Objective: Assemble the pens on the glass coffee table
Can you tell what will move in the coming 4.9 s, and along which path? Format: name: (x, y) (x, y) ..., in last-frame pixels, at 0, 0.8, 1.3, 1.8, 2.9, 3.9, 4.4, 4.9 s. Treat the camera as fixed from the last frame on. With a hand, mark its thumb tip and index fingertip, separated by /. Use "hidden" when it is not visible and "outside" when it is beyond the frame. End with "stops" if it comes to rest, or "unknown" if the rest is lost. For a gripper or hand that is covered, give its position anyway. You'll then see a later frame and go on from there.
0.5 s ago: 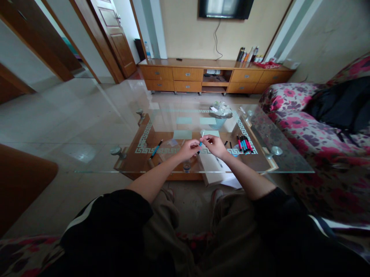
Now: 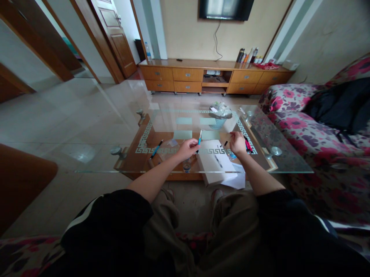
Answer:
white pen refill: (201, 135) (201, 135) (201, 135) (202, 136) (208, 140) stops
right hand: (233, 135)/(229, 133) (231, 142)/(230, 141) (221, 146)/(220, 141) (219, 147)/(217, 146) (212, 136)/(215, 135) (210, 139)/(213, 137) stops

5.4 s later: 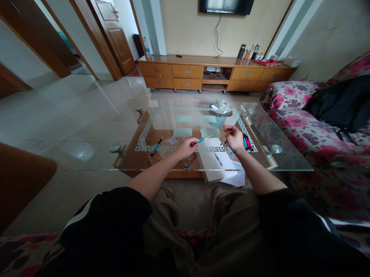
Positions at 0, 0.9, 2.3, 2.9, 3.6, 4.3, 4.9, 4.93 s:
black pen grip tube: hidden (231, 141) (214, 134) (207, 138) (206, 142) stops
right hand: (226, 135)/(223, 128) (232, 144)/(232, 141) (217, 131)/(218, 133) (210, 137)/(212, 136) (208, 139)/(210, 146) stops

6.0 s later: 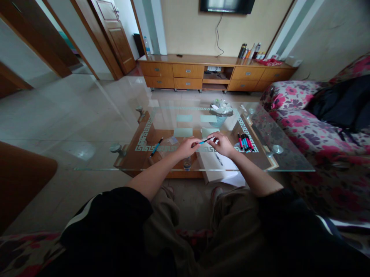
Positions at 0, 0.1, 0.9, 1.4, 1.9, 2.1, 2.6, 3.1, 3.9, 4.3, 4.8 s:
short black pen section: hidden hidden (226, 136) (213, 134) (212, 135) (210, 136) (210, 137) (209, 140) hidden hidden hidden
right hand: (209, 140)/(208, 138) (216, 135)/(214, 132) (227, 135)/(225, 132) (216, 132)/(217, 133) (215, 134)/(214, 133) (213, 135)/(214, 134) (213, 135)/(213, 135) (208, 143)/(209, 140) (206, 144)/(208, 147) (206, 144)/(208, 148) (204, 143)/(205, 146)

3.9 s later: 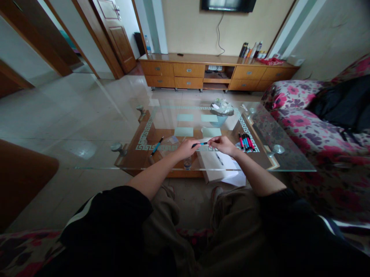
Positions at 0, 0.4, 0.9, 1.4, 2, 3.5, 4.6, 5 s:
small black pen tip: hidden hidden hidden (222, 142) (217, 139) (208, 142) (208, 143) hidden
right hand: (207, 143)/(208, 146) (207, 144)/(209, 147) (205, 142)/(206, 146) (224, 141)/(222, 140) (217, 141)/(217, 140) (207, 141)/(209, 146) stops

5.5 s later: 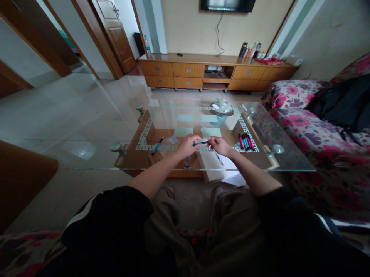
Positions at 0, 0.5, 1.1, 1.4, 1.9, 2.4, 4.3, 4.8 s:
blue and black pen: (200, 143) (202, 141) (203, 140) (203, 139) (203, 139) (203, 140) (244, 140) (243, 139)
black pen grip tube: (204, 142) (207, 139) (208, 137) (208, 136) (208, 136) (209, 136) hidden hidden
right hand: (207, 138)/(208, 146) (211, 134)/(211, 142) (213, 132)/(213, 140) (208, 135)/(209, 141) (207, 136)/(209, 141) (205, 138)/(208, 140) (240, 145)/(243, 144) (241, 146)/(247, 144)

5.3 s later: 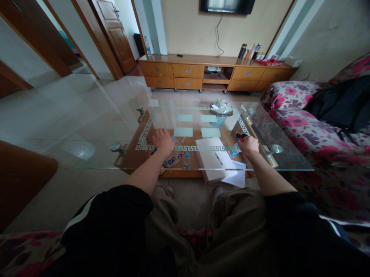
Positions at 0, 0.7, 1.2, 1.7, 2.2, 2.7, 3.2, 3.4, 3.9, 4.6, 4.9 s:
blue and black pen: (155, 149) (161, 146) (200, 143) (201, 143) (201, 141) (199, 137) stops
left hand: (170, 137)/(167, 131) (171, 137)/(172, 131) (201, 145)/(204, 143) (201, 146)/(205, 143) (199, 145)/(202, 139) (194, 137)/(190, 129) (192, 137)/(193, 133) (191, 137)/(192, 132) (191, 137)/(192, 132) (192, 137)/(191, 128) (194, 140)/(193, 137)

